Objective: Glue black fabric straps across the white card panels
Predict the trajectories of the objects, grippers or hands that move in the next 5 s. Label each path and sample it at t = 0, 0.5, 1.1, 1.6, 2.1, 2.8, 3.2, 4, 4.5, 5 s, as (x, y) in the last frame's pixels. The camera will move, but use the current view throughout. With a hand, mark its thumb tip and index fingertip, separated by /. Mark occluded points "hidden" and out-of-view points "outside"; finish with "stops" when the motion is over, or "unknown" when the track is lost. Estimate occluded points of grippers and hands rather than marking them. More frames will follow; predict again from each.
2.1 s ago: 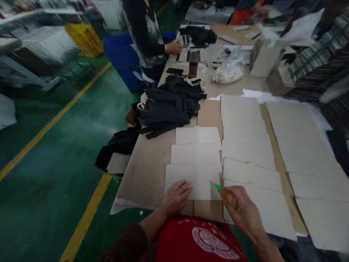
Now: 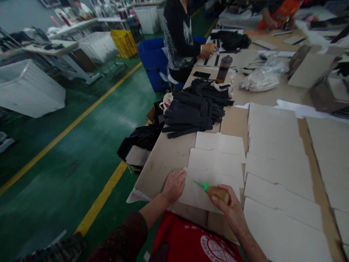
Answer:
amber glue bottle with green nozzle: (216, 193) (212, 175) (214, 173) (224, 172) (253, 189) (249, 181) (249, 183) (250, 157) (250, 154) (247, 153)
left hand: (184, 180)/(188, 174) (189, 174)/(194, 168) (188, 174)/(193, 168) (188, 174)/(193, 169) (189, 160)/(195, 155) (189, 161)/(195, 155) stops
right hand: (215, 196)/(218, 188) (210, 177)/(213, 170) (212, 176)/(213, 170) (223, 171)/(228, 169) (255, 188)/(260, 187) (245, 181)/(251, 178) (247, 184)/(250, 179) (245, 157)/(252, 155) (247, 154)/(250, 150) (245, 154)/(250, 152)

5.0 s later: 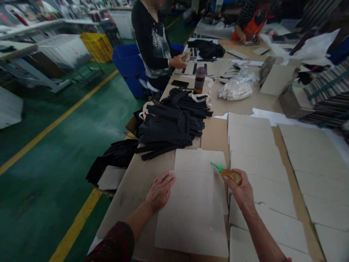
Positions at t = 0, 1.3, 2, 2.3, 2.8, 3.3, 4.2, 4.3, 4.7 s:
amber glue bottle with green nozzle: (229, 175) (196, 169) (232, 187) outside outside outside outside outside outside
left hand: (167, 189)/(177, 178) (168, 190)/(177, 180) (170, 187)/(175, 178) (171, 185)/(171, 174) outside/(245, 258) (233, 256)/(238, 247) (233, 258)/(239, 250) (234, 257)/(239, 249) (233, 256)/(240, 240)
right hand: (227, 176)/(233, 171) (195, 172)/(195, 165) (234, 190)/(236, 183) outside outside outside outside outside outside

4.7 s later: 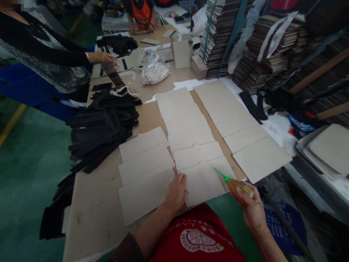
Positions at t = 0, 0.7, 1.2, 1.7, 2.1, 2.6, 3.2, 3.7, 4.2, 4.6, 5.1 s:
amber glue bottle with green nozzle: (237, 187) (244, 185) (241, 187) (237, 169) (230, 162) (233, 159) (220, 156) (206, 160) (204, 165) (199, 166) (203, 166)
left hand: (185, 191)/(187, 178) (184, 191)/(186, 179) (184, 191)/(186, 179) (184, 191)/(187, 174) (183, 191)/(187, 173) (182, 190)/(186, 173) (183, 193)/(187, 174) (184, 190)/(187, 174) (184, 185)/(186, 175) stops
right hand: (238, 187)/(242, 184) (241, 187)/(245, 181) (237, 190)/(241, 182) (235, 171)/(240, 165) (227, 165)/(229, 158) (231, 162)/(231, 156) (220, 159)/(220, 153) (205, 164)/(204, 158) (204, 168)/(202, 162) (199, 170)/(197, 164) (201, 170)/(204, 162)

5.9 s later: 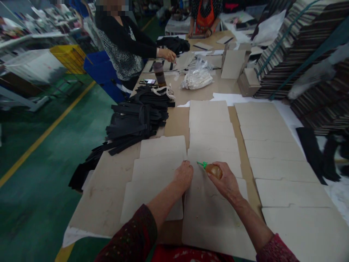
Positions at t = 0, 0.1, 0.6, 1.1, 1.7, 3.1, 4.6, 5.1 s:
amber glue bottle with green nozzle: (213, 170) (214, 170) (210, 172) (249, 172) (249, 177) (246, 154) (213, 148) (216, 148)
left hand: (189, 171)/(191, 172) (189, 171)/(191, 171) (190, 171)/(191, 171) (188, 169)/(192, 165) (187, 169)/(191, 166) (193, 158)/(192, 157) (192, 155)/(194, 154) (192, 155)/(194, 154)
right hand: (210, 173)/(213, 165) (211, 173)/(214, 165) (209, 175)/(209, 168) (248, 174)/(253, 169) (245, 180)/(250, 173) (242, 155)/(245, 150) (212, 151)/(212, 145) (214, 151)/(215, 145)

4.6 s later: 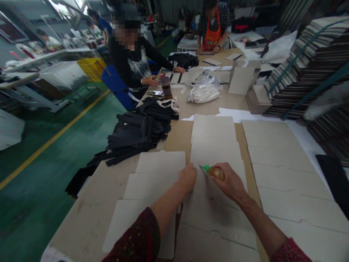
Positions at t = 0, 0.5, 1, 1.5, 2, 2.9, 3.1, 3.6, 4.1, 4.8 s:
amber glue bottle with green nozzle: (215, 172) (219, 171) (220, 154) (213, 151) (214, 151) (245, 157) (246, 156) (244, 157) (243, 139) (241, 136)
left hand: (192, 175)/(195, 174) (192, 175)/(195, 174) (193, 161)/(197, 160) (194, 159)/(196, 158) (193, 158)/(196, 158) (192, 159)/(199, 148) (192, 158)/(198, 148) (192, 159)/(199, 147) (195, 149)/(197, 146) (192, 142)/(196, 143)
right hand: (214, 176)/(214, 168) (217, 175)/(218, 167) (216, 156)/(221, 150) (211, 154)/(212, 147) (211, 154)/(213, 148) (242, 159)/(246, 154) (242, 158)/(246, 153) (241, 159)/(245, 154) (239, 141)/(244, 138) (237, 139)/(240, 135)

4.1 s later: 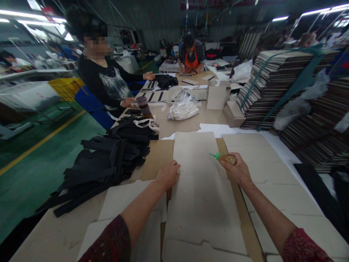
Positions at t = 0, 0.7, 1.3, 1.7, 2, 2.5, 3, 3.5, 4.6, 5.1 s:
amber glue bottle with green nozzle: (226, 159) (224, 155) (220, 153) (197, 154) (193, 155) (193, 154) (213, 139) (216, 140) (203, 140) (194, 139)
left hand: (178, 174)/(180, 170) (175, 166)/(180, 166) (175, 164)/(180, 165) (176, 166)/(180, 165) (176, 166)/(180, 165) (176, 165)/(180, 165) (174, 166)/(180, 155) (174, 168)/(179, 154) (175, 169)/(179, 156) (175, 169)/(178, 156)
right hand: (222, 161)/(227, 157) (221, 158)/(223, 153) (215, 153)/(220, 149) (194, 158)/(196, 151) (191, 158)/(192, 151) (191, 158)/(192, 152) (208, 141)/(214, 137) (213, 142)/(217, 137) (200, 141)/(204, 137) (192, 142)/(195, 138)

